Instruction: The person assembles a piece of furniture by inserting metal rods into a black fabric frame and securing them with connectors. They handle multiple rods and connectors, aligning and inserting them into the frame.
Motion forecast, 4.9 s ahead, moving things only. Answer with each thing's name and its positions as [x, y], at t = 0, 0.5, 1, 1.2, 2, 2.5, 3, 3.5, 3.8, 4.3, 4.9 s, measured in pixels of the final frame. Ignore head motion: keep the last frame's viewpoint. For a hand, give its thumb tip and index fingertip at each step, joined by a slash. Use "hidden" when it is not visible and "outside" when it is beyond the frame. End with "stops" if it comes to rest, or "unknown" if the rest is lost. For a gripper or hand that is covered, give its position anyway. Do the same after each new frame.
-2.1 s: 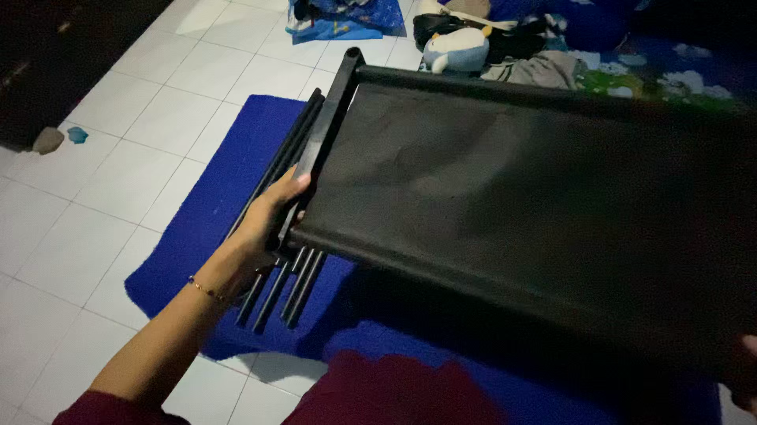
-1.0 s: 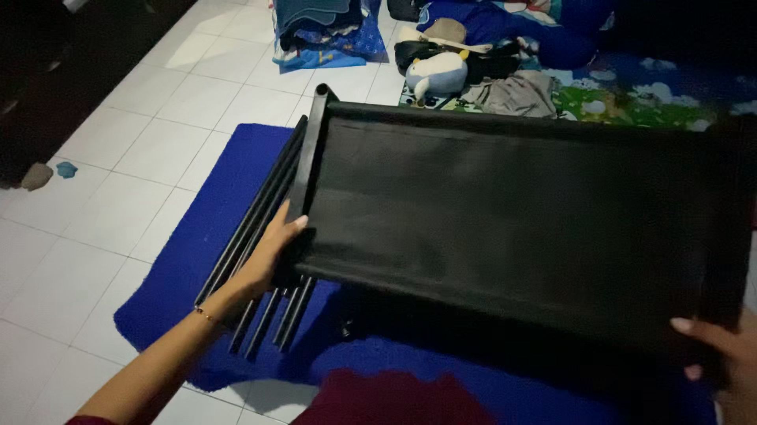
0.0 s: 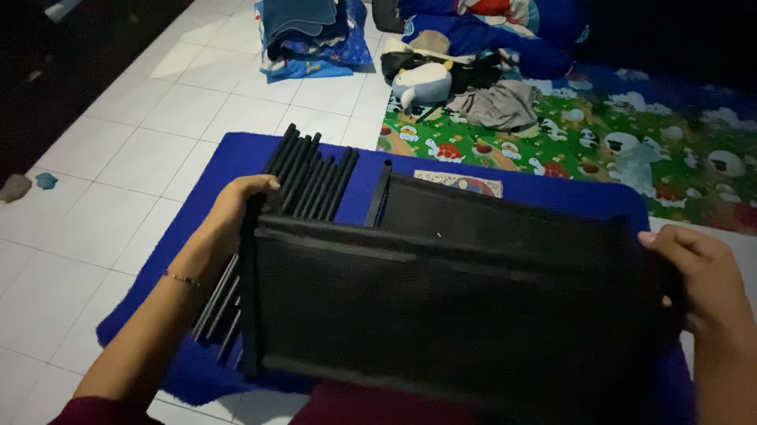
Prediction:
black fabric shelf panel: [455, 313] [460, 322] [465, 320] [460, 315] [458, 236] [474, 209] [479, 196] [464, 203] [473, 240] [467, 253] [472, 255]
left hand: [273, 178]/[266, 194] [263, 191]/[259, 206] [286, 189]/[285, 205] [281, 206]/[295, 215] [277, 243]/[279, 246] [276, 199]/[281, 219] [269, 195]/[270, 213] [267, 191]/[275, 203] [304, 239]/[306, 244] [327, 260]/[313, 241] [322, 177]/[308, 199]
right hand: [644, 235]/[653, 258] [660, 238]/[671, 272] [649, 241]/[654, 258] [633, 257]/[615, 255] [611, 319]/[615, 321] [640, 278]/[643, 282] [670, 258]/[652, 277] [659, 255]/[641, 272] [635, 284]/[620, 305] [594, 320]/[616, 309] [658, 208]/[644, 215]

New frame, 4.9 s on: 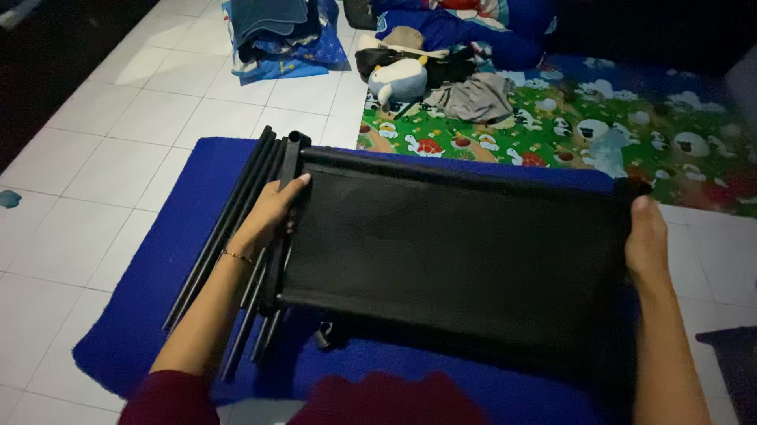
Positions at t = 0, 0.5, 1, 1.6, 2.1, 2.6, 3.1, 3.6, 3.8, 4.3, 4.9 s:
black fabric shelf panel: [459, 250] [452, 239] [439, 196] [453, 236] [492, 246] [482, 250] [486, 251] [493, 229] [491, 229] [481, 247] [483, 248]
left hand: [306, 178]/[292, 201] [295, 171]/[290, 189] [288, 147]/[291, 165] [334, 204]/[322, 196] [365, 213]/[356, 200] [354, 210]/[345, 210] [350, 233]/[337, 245] [344, 203]/[331, 212] [349, 206]/[341, 215] [349, 213]/[347, 234] [349, 201]/[348, 223]
right hand: [634, 197]/[621, 204] [640, 186]/[609, 205] [605, 197]/[599, 193] [584, 248]/[601, 247] [630, 268]/[631, 273] [617, 260]/[622, 267] [631, 256]/[634, 266] [657, 244]/[658, 261] [644, 236]/[648, 251] [622, 258]/[629, 273] [626, 259]/[628, 281]

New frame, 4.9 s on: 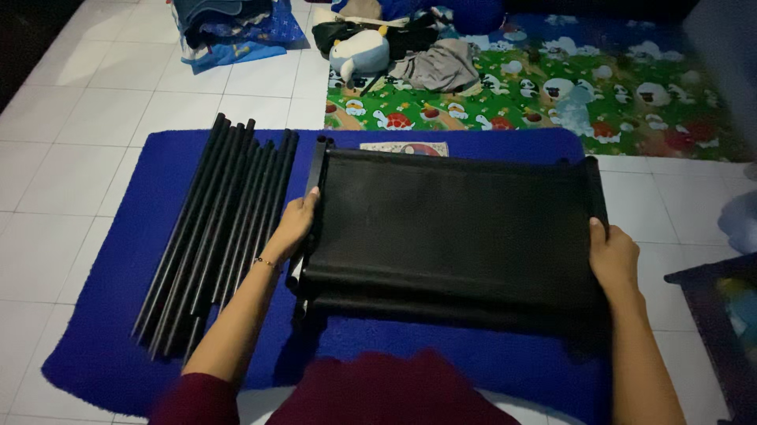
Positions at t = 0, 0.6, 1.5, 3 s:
left hand: [315, 191]/[317, 213] [319, 191]/[323, 210] [323, 210]/[310, 233] [317, 192]/[311, 210]

